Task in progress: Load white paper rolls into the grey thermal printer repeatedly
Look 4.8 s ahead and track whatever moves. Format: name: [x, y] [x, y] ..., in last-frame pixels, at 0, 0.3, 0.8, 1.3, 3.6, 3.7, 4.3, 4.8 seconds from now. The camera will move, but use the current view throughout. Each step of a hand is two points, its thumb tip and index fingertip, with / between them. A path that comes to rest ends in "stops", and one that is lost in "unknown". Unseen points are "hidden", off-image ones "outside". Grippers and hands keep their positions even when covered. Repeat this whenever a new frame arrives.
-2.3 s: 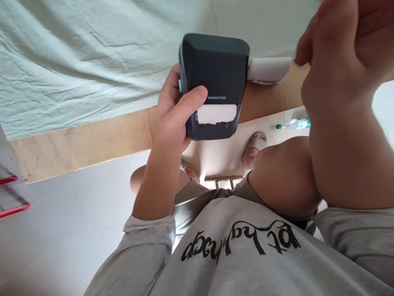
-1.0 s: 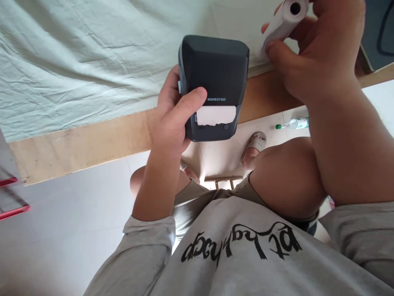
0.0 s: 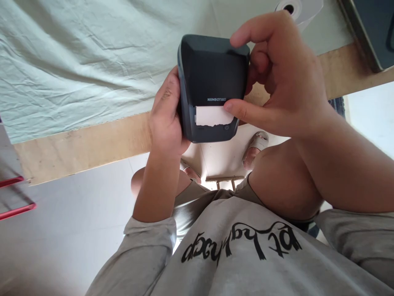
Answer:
grey thermal printer: [214, 89] [213, 90] [218, 89] [224, 93] [228, 91] [227, 91] stops
white paper roll with narrow core: [288, 14] [288, 14] [288, 14] [288, 14] [292, 27] [292, 33] [296, 71] [270, 79]
white paper roll with wide core: [214, 115] [213, 117] [219, 110] [226, 91] hidden hidden [350, 5] [350, 5]
left hand: [168, 70]/[198, 74] [173, 73]/[196, 89] [172, 67]/[205, 67] [199, 83]/[216, 63] [203, 83]/[218, 65] [203, 84]/[216, 67] [202, 88]/[214, 67] [201, 87]/[215, 67]
right hand: [232, 109]/[234, 50] [232, 113]/[235, 49] [251, 77]/[250, 35] [247, 77]/[238, 67] [281, 50]/[287, 6] unknown

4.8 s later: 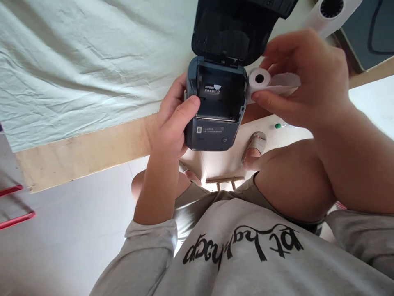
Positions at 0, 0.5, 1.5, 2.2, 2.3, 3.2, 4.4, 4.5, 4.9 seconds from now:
white paper roll with narrow core: [258, 83] [259, 84] [265, 88] [267, 79] [266, 78] [262, 80] [274, 68] [295, 47] [231, 81]
right hand: [256, 101]/[260, 63] [270, 93]/[259, 68] [255, 99]/[251, 83] [258, 98]/[264, 54] [257, 99]/[263, 57] [284, 86]/[260, 65] [270, 92]/[283, 31] [282, 86]/[310, 5] [236, 106]/[229, 45]

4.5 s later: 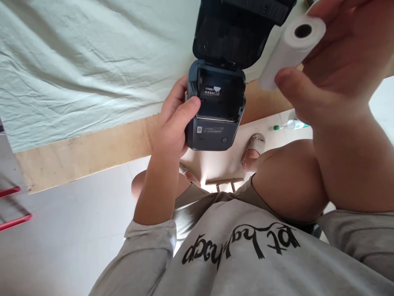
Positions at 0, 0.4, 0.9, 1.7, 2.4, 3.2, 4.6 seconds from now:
white paper roll with narrow core: [291, 51] [230, 82] [228, 86] [226, 92] [231, 81] [218, 97] [216, 101]
left hand: [194, 93]/[205, 76] [194, 95]/[203, 76] [191, 94]/[201, 76] [194, 96]/[202, 77] [193, 95]/[202, 78] [198, 95]/[207, 81] [213, 127]/[188, 53]
right hand: [279, 87]/[303, 12] [235, 106]/[228, 48] unknown

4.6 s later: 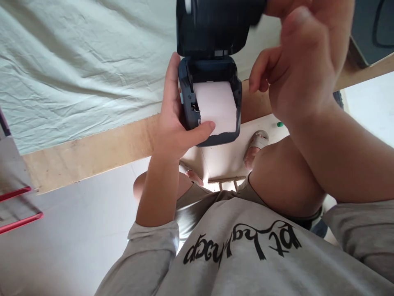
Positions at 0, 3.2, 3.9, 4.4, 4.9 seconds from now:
white paper roll with narrow core: [215, 100] [221, 95] [288, 50] [258, 50] [256, 56]
left hand: [213, 127]/[185, 50] [196, 88]/[216, 75] [187, 81]/[202, 69] [187, 80]/[200, 68] [189, 81]/[198, 69]

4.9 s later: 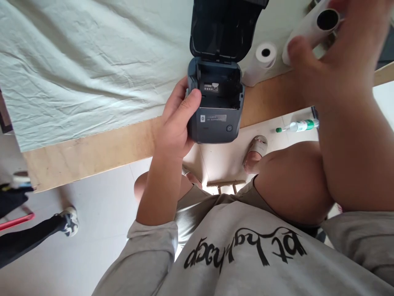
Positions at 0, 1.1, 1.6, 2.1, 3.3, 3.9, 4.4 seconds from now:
white paper roll with wide core: [311, 35] [304, 54] hidden hidden [221, 122] [215, 130] [216, 120]
left hand: [198, 85]/[206, 74] [198, 83]/[206, 75] [198, 83]/[207, 75] [198, 84]/[208, 74] [217, 115]/[202, 67] [206, 97]/[210, 86] [181, 84]/[201, 82]

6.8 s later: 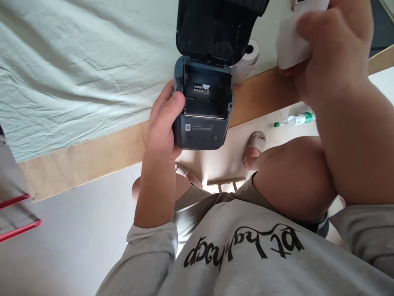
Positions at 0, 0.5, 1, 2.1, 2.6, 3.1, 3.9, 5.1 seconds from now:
grey thermal printer: [204, 98] [204, 99] [200, 103] [197, 103] [194, 105] [200, 105] [200, 105] [196, 97]
white paper roll with narrow core: [246, 60] [246, 60] [246, 62] hidden [201, 108] [208, 126] [203, 128] [200, 100]
white paper roll with wide core: [299, 31] [279, 19] [278, 14] [278, 14] [278, 14] [278, 14] [278, 14] hidden
left hand: [176, 86]/[196, 78] [176, 90]/[195, 79] [178, 92]/[195, 87] [183, 96]/[191, 81] [184, 122]/[175, 68] [194, 128]/[179, 69] [163, 89]/[191, 90] [168, 90]/[181, 78]
right hand: [299, 31]/outside [271, 47]/outside [249, 86]/[245, 41] unknown

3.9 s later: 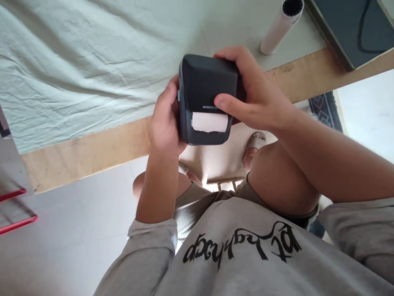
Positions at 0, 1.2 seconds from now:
grey thermal printer: [209, 99] [207, 89]
white paper roll with narrow core: [210, 122] [209, 94]
left hand: [175, 80]/[202, 82] [180, 82]/[193, 71]
right hand: [219, 102]/[217, 59] [246, 81]/[241, 55]

